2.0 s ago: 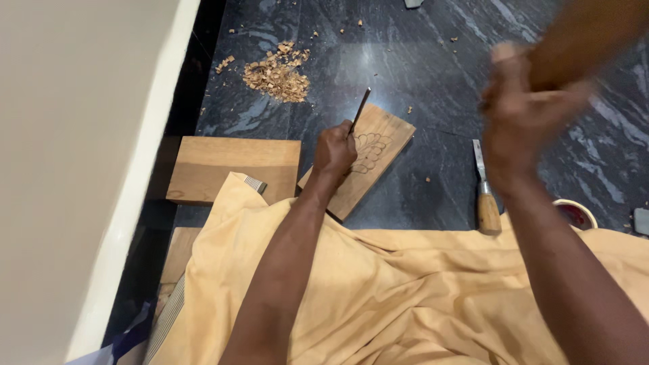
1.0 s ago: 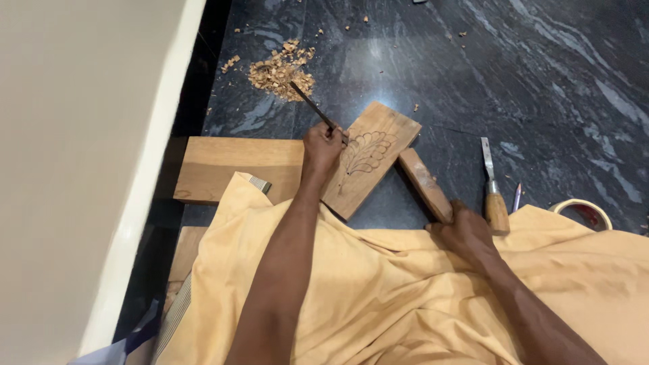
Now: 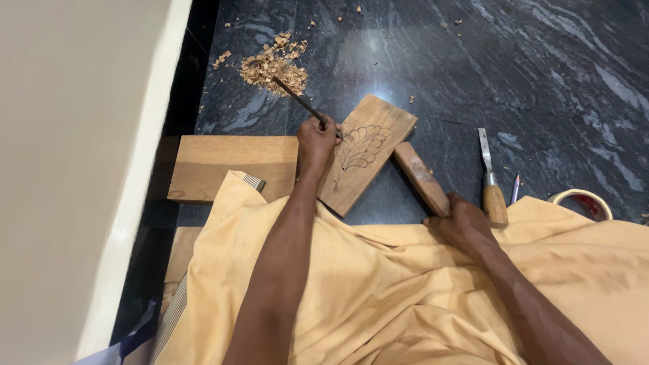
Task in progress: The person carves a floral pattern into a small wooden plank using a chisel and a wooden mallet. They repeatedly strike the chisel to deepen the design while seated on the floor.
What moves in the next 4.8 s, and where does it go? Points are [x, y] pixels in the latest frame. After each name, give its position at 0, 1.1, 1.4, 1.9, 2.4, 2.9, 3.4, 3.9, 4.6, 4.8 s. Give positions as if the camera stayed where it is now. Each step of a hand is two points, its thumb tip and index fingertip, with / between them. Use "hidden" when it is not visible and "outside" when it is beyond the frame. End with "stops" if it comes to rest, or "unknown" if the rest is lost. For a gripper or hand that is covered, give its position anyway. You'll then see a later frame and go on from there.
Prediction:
thin dark metal carving chisel: [308, 106] [338, 105] [343, 107] [303, 105] [312, 111] [321, 112] [329, 113] [350, 124] [326, 92] [306, 102]
wooden block mallet: [423, 180] [522, 24] [422, 18] [458, 146] [433, 185] [431, 186] [430, 189] [491, 63] [454, 171] [441, 174]
left hand: [333, 120]/[335, 123] [345, 120]/[347, 122] [347, 122]/[347, 119] [334, 112]/[337, 110] [333, 129]/[334, 125] [336, 136]/[341, 133] [336, 139]/[343, 135] [338, 137]/[346, 143] [338, 129]/[336, 126] [334, 127]/[334, 123]
right hand: [426, 221]/[444, 200] [454, 39]/[486, 24] [420, 48]/[434, 16] [440, 191]/[456, 180] [423, 222]/[436, 223] [423, 223]/[435, 221] [423, 225]/[434, 220] [440, 114]/[458, 91] [448, 218]/[470, 196] [438, 221]/[458, 200]

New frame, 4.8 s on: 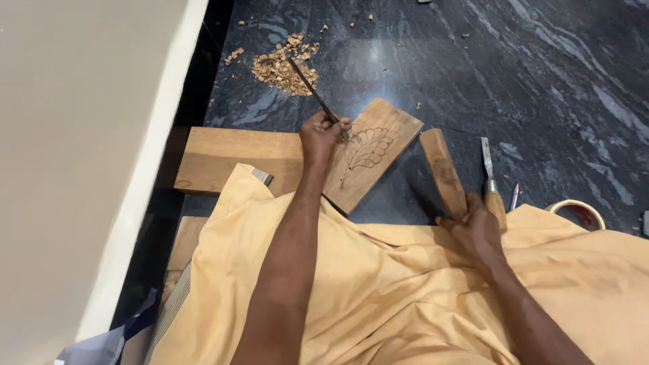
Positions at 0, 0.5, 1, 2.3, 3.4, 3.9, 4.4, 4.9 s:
thin dark metal carving chisel: [317, 97] [319, 110] [316, 108] [367, 117] [317, 109] [318, 112] [335, 111] [364, 114]
wooden block mallet: [445, 176] [430, 188] [426, 188] [479, 52] [430, 181] [428, 182] [435, 162] [411, 74]
left hand: [343, 124]/[343, 120] [342, 124]/[344, 123] [343, 122]/[346, 124] [357, 126]/[362, 127] [339, 120]/[343, 126] [341, 123]/[344, 127] [349, 124]/[348, 130] [360, 129]/[359, 129]
right hand: [440, 222]/[460, 203] [433, 227]/[450, 206] [430, 228]/[447, 208] [464, 105]/[480, 95] [423, 219]/[433, 208] [421, 220]/[432, 209] [426, 205]/[450, 189] [459, 101]/[460, 80]

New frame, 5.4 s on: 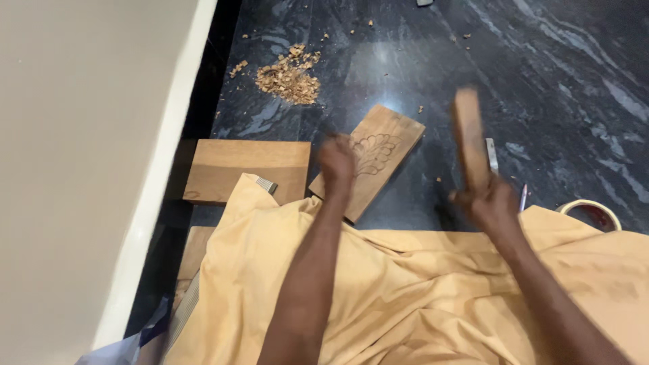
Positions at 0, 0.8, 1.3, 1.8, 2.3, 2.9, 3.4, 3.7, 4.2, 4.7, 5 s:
thin dark metal carving chisel: [333, 137] [316, 120] [315, 121] [315, 116] [316, 122] [315, 118] [317, 118] [330, 115] [344, 114] [352, 118] [327, 122]
wooden block mallet: [472, 144] [426, 191] [425, 191] [424, 190] [424, 191] [424, 191] [424, 191] [424, 190] [456, 99] [382, 65] [464, 123]
left hand: [343, 132]/[347, 136] [336, 137]/[336, 139] [338, 139]/[340, 140] [339, 137]/[338, 137] [331, 132]/[335, 130] [338, 133]/[341, 137] [338, 132]/[342, 136] [343, 133]/[347, 138] [351, 134]/[352, 137] [354, 138]/[356, 136] [340, 128]/[342, 124]
right hand: [453, 191]/[475, 174] [424, 231]/[433, 222] [425, 230]/[434, 220] [425, 230]/[434, 218] [424, 229]/[434, 221] [425, 230]/[435, 221] [425, 230]/[435, 221] [425, 229]/[434, 220] [445, 158]/[479, 114] [441, 99]/[420, 58] [449, 174]/[470, 152]

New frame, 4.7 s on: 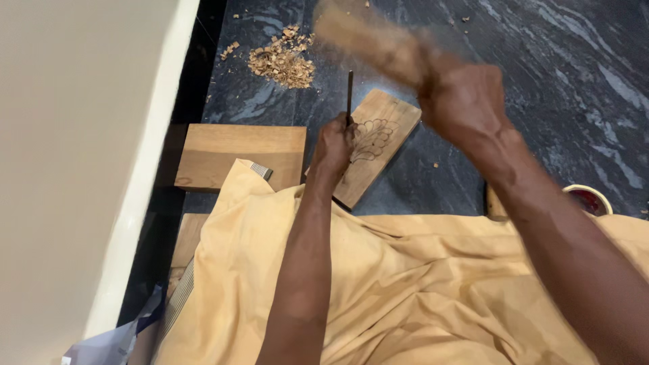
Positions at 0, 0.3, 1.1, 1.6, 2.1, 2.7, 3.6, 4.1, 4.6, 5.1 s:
thin dark metal carving chisel: [349, 104] [323, 108] [319, 113] [323, 115] [321, 115] [353, 132] [317, 122] [327, 104] [353, 103] [339, 128]
wooden block mallet: [380, 48] [464, 110] [435, 184] [435, 185] [434, 185] [442, 80] [444, 174] [436, 174] [588, 62] [437, 119]
left hand: [351, 125]/[353, 123] [337, 114]/[339, 110] [334, 138]/[336, 137] [337, 141]/[341, 140] [337, 141]/[341, 140] [344, 139]/[346, 151] [334, 140]/[336, 139] [335, 131]/[335, 128] [346, 130]/[347, 127] [339, 140]/[342, 135]
right hand: [441, 84]/[420, 40] [447, 162]/[469, 140] [427, 223]/[439, 213] [426, 223]/[439, 213] [426, 222]/[439, 211] [442, 141]/[449, 114] [443, 218]/[462, 188] [438, 217]/[457, 189] [513, 103]/[558, 76] [436, 172]/[460, 141]

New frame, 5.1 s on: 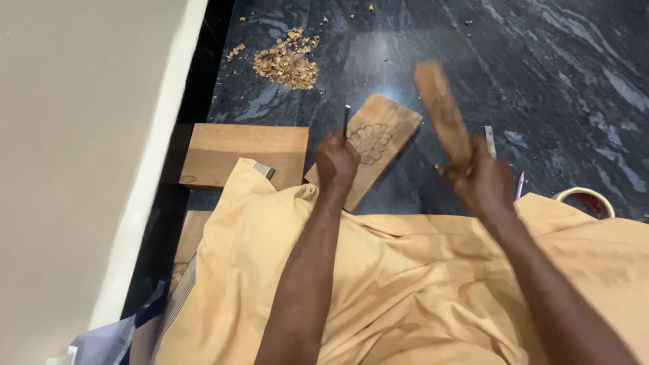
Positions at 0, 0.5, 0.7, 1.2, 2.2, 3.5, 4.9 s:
thin dark metal carving chisel: [345, 127] [295, 115] [271, 123] [330, 114] [333, 121] [373, 121] [331, 128]
wooden block mallet: [444, 119] [386, 106] [382, 103] [419, 142] [420, 139] [596, 73] [422, 153]
small wooden plank with floral pattern: [367, 150] [363, 153] [356, 155] [383, 169] [389, 164] stops
left hand: [345, 138]/[348, 134] [311, 119]/[315, 120] [303, 122]/[300, 122] [351, 138]/[350, 139] [363, 139]/[360, 144] [374, 141]/[372, 137] [357, 137]/[360, 144]
right hand: [442, 172]/[467, 141] [396, 145]/[414, 119] [387, 140]/[406, 111] [415, 180]/[443, 166] [414, 176]/[444, 162] [529, 96]/[569, 80] [432, 190]/[454, 170]

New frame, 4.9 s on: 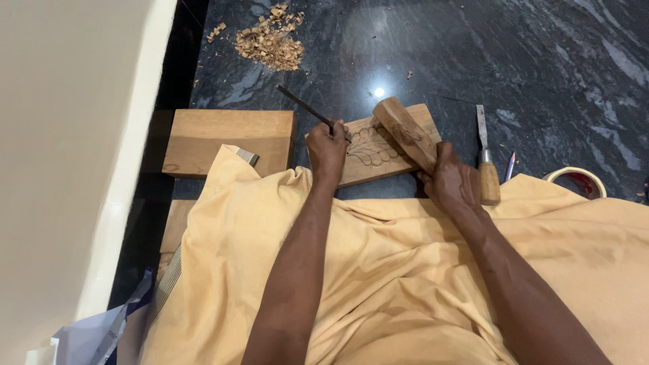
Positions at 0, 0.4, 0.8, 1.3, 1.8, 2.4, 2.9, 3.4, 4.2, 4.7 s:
thin dark metal carving chisel: [314, 113] [315, 113] [314, 111] [316, 108] [319, 104] [320, 104] [357, 108] [371, 107] [315, 97] [313, 97]
wooden block mallet: [409, 136] [408, 136] [408, 136] [406, 137] [405, 137] [405, 137] [526, 40] [434, 99] [425, 148] [433, 115]
small wooden plank with floral pattern: [374, 146] [374, 146] [374, 146] [374, 146] [374, 146] [374, 146] [374, 146] [366, 151] [358, 171] [357, 170]
left hand: [341, 121]/[345, 129] [341, 121]/[345, 130] [341, 121]/[343, 128] [343, 117]/[347, 124] [345, 118]/[350, 125] [345, 117]/[350, 125] [364, 121]/[360, 124] [356, 124]/[357, 125] [334, 127]/[334, 124] [334, 127]/[334, 123]
right hand: [419, 173]/[441, 153] [420, 172]/[440, 153] [419, 173]/[440, 151] [419, 173]/[439, 153] [418, 174]/[437, 152] [418, 175]/[438, 153] [450, 80]/[473, 47] [420, 144]/[450, 130] [410, 186]/[437, 172] [417, 164]/[441, 154]

